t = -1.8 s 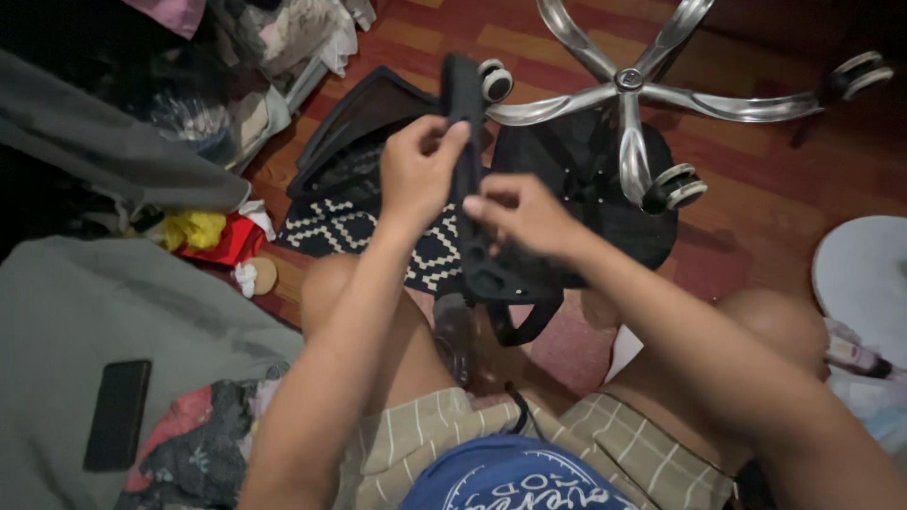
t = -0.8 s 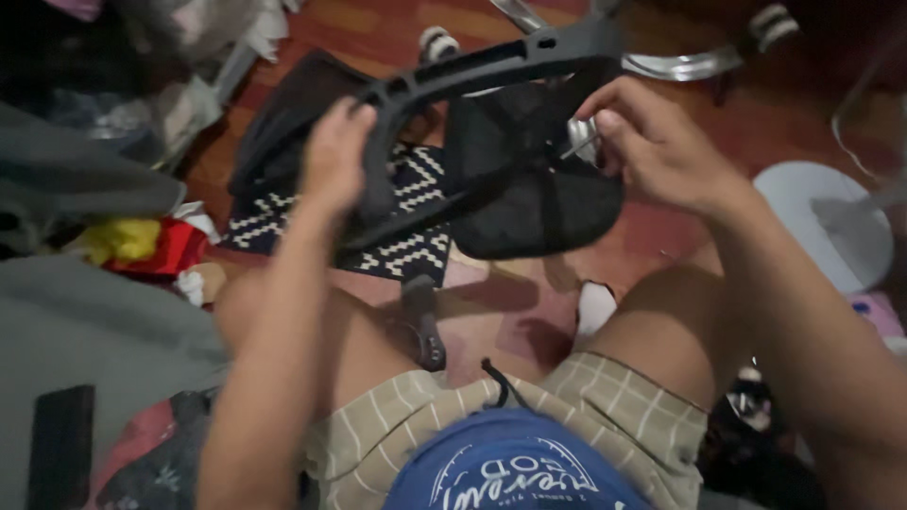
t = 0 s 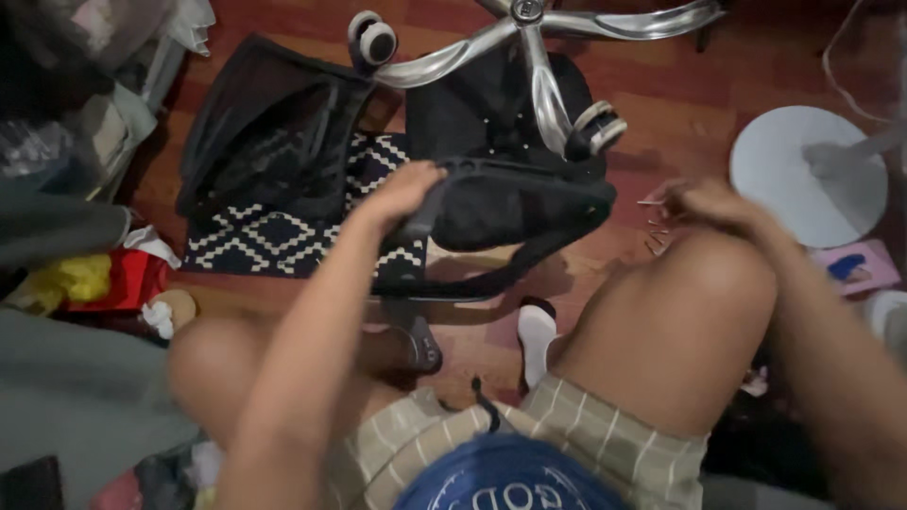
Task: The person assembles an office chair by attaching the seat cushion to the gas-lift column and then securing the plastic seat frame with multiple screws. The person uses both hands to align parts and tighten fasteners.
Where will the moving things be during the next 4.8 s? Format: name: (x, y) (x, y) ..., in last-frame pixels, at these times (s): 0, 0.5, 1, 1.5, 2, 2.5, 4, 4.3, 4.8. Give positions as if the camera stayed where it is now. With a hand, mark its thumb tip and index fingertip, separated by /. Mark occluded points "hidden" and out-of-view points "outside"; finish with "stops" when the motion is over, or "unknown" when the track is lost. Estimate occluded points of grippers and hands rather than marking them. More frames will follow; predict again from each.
black plastic armrest frame: (496, 224) (491, 206) (466, 226) (466, 221) (457, 227) (458, 228) (496, 227) stops
left hand: (443, 172)/(443, 181) (450, 166)/(445, 177) (431, 176)/(425, 188) (433, 177)/(427, 186) (421, 180)/(418, 187) (418, 184)/(415, 193) (438, 197)/(446, 214) (442, 186)/(450, 205) (451, 187)/(459, 201)
right hand: (670, 195)/(650, 202) (566, 216)/(561, 223) (539, 220)/(534, 229) (524, 215)/(514, 224) (520, 206)/(496, 225) (520, 205)/(502, 215) (543, 188)/(529, 193) (553, 184)/(544, 194) (560, 182)/(564, 205)

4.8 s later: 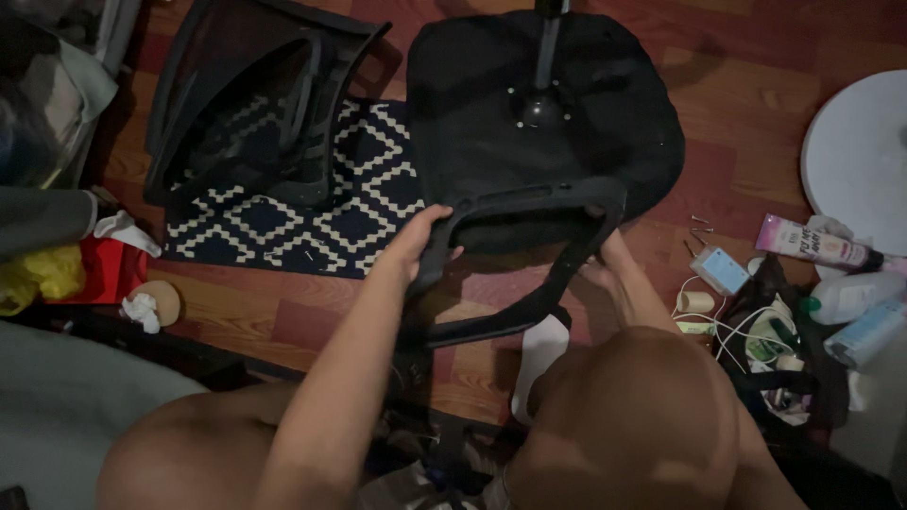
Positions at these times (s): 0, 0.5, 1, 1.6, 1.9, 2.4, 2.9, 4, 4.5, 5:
black plastic armrest frame: (510, 258) (514, 252) (512, 252) (548, 235) (566, 225) (556, 218) (553, 221) (549, 210) (550, 204) (553, 200)
black chair seat with gas-lift column and chrome wheeled base: (541, 120) (541, 120) (541, 120) (560, 110) (555, 105) (554, 98) (549, 113) (521, 115) (520, 107) (524, 108)
left hand: (448, 207)/(460, 220) (451, 200)/(467, 195) (452, 201)/(465, 187) (441, 188)/(445, 180) (434, 184)/(439, 176) (463, 210)/(441, 187) (468, 202)/(418, 163) (496, 179)/(420, 162) (499, 187)/(414, 159) (497, 186)/(425, 153)
right hand: (590, 202)/(591, 235) (605, 189)/(593, 222) (585, 220)/(579, 227) (643, 193)/(629, 206) (659, 168)/(643, 182) (642, 179)/(630, 186) (634, 185)/(627, 196) (622, 176)/(634, 180) (613, 179)/(612, 176) (632, 184)/(624, 186)

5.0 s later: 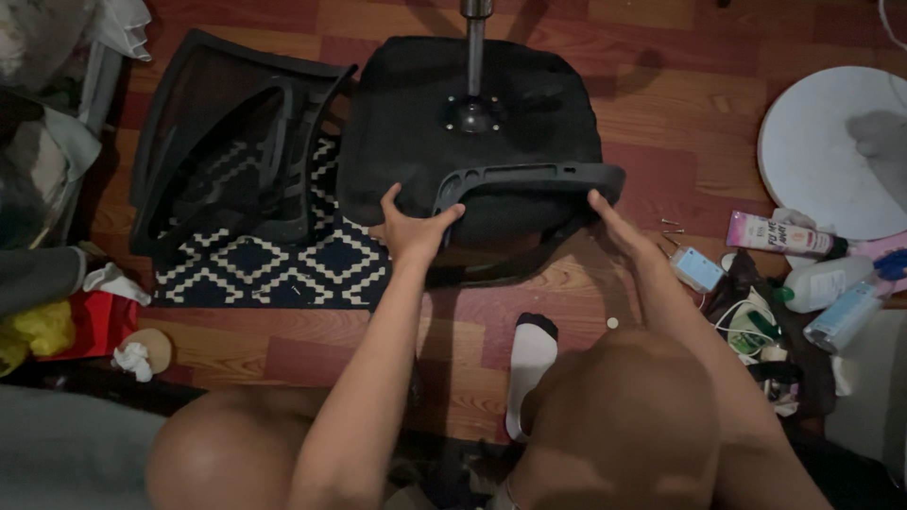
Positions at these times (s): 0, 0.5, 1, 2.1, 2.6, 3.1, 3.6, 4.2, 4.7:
black plastic armrest frame: (517, 215) (510, 219) (500, 224) (452, 247) (439, 272) (440, 273) (434, 273) stops
black chair seat with gas-lift column and chrome wheeled base: (472, 136) (468, 140) (463, 143) (454, 173) (444, 190) stops
left hand: (461, 208)/(391, 185) (457, 214)/(389, 190) (453, 222)/(387, 199) (401, 221)/(344, 188) (391, 248)/(334, 212) (394, 247)/(335, 209) (396, 246)/(337, 206) (394, 244)/(335, 208) (388, 238)/(328, 207)
right hand: (590, 193)/(585, 195) (576, 209)/(592, 189) (584, 160)/(574, 187) (552, 215)/(548, 239) (538, 245)/(547, 275) (543, 235)/(561, 261) (502, 287)/(531, 247) (525, 242)/(526, 257) (519, 236)/(513, 250)

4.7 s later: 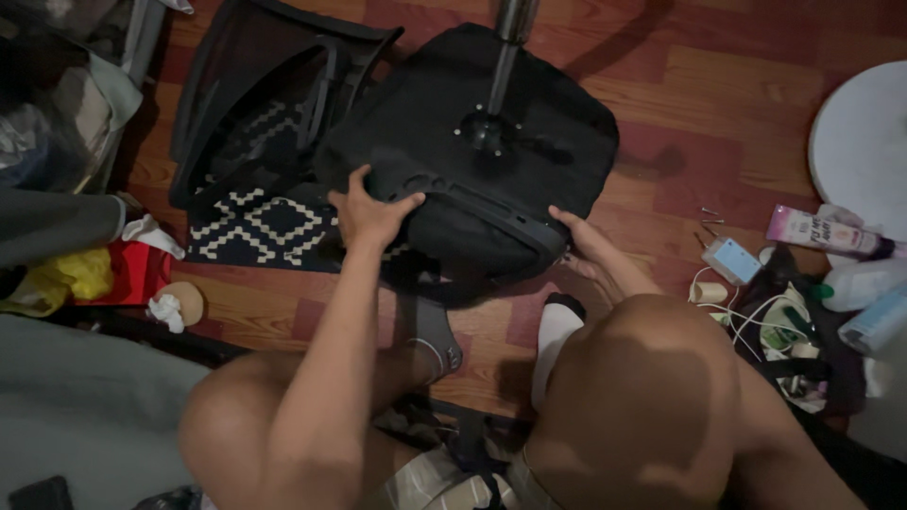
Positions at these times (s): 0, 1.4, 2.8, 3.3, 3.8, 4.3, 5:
black plastic armrest frame: (461, 235) (450, 223) (446, 229) (443, 222) (443, 220) (442, 221) (450, 228)
left hand: (422, 200)/(365, 166) (475, 224)/(448, 224) (465, 217)/(452, 229) (466, 218)/(447, 227) (463, 222)/(451, 228) (464, 220)/(451, 229) (405, 193)/(395, 219)
right hand: (553, 208)/(545, 221) (543, 213)/(544, 230) (549, 232)/(542, 209) (537, 251)/(530, 207) (541, 255)/(525, 210) (534, 274)/(526, 210) (535, 266)/(527, 214)

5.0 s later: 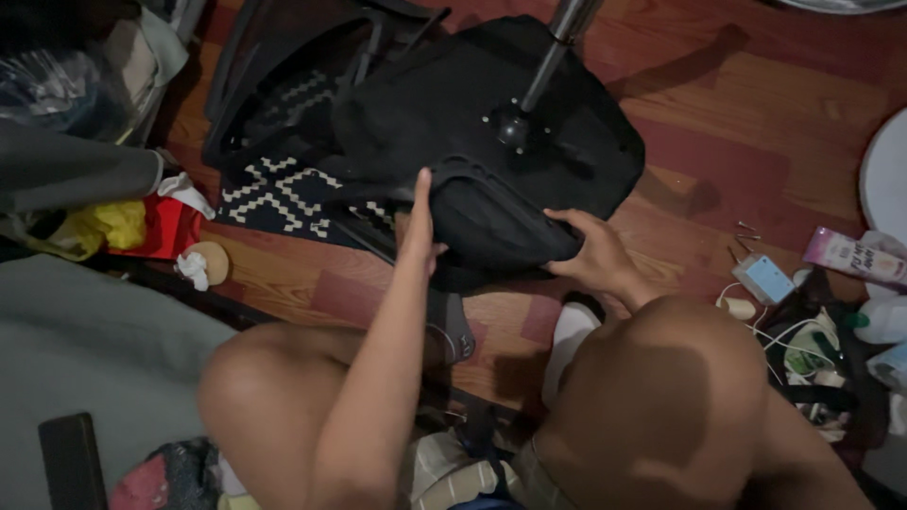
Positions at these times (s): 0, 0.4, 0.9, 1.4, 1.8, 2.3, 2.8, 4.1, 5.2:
black plastic armrest frame: (465, 217) (467, 216) (460, 215) (459, 223) (456, 227) (461, 218) (458, 217) (440, 211) (510, 232)
black chair seat with gas-lift column and chrome wheeled base: (496, 144) (494, 138) (494, 138) (494, 138) (494, 138) (494, 138) (498, 133) (485, 131) (521, 137)
small metal hex key: hidden hidden hidden (579, 264) (586, 261) hidden hidden hidden (671, 251)
left hand: (423, 177)/(411, 201) (419, 173)/(409, 200) (407, 173)/(402, 200) (415, 171)/(401, 205) (466, 205)/(395, 210) (463, 196)/(396, 211) (482, 208)/(399, 209) (504, 218)/(479, 233) (578, 208)/(565, 237)
right hand: (546, 265)/(544, 212) (554, 258)/(587, 219) (559, 227)/(551, 230) (561, 215)/(556, 232) (568, 212)/(562, 224) (567, 224)/(561, 234) (559, 225)/(554, 236) (524, 235)/(522, 234) (687, 242)/(692, 235)

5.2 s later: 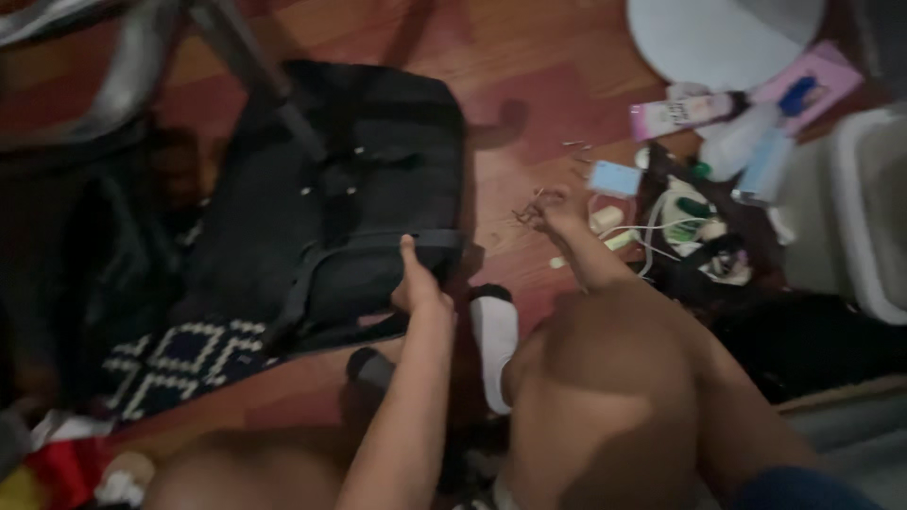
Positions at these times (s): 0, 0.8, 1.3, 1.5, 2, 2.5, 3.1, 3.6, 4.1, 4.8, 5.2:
black plastic armrest frame: (366, 286) (370, 279) (366, 287) (367, 284) (342, 297) (326, 302) stops
small metal screw: hidden hidden hidden hidden (435, 226) (379, 259) (380, 277) stops
left hand: (405, 235)/(422, 260) (410, 231)/(427, 257) (403, 238)/(421, 260) (406, 236)/(425, 255) (380, 257)/(387, 282) (375, 276)/(367, 300) (377, 281)/(367, 296) (380, 282)/(371, 299) (372, 281)/(364, 299) (376, 279)/(373, 307) (377, 279)/(373, 311)
right hand: (534, 200)/(536, 191) (531, 206)/(537, 202) (556, 186)/(564, 183) (549, 190)/(551, 183) (444, 221)/(437, 222) (384, 245)/(378, 253) (383, 267)/(382, 269) (381, 280)/(381, 280) (378, 280)/(382, 279) (389, 283)/(398, 274) (381, 286)/(379, 274)

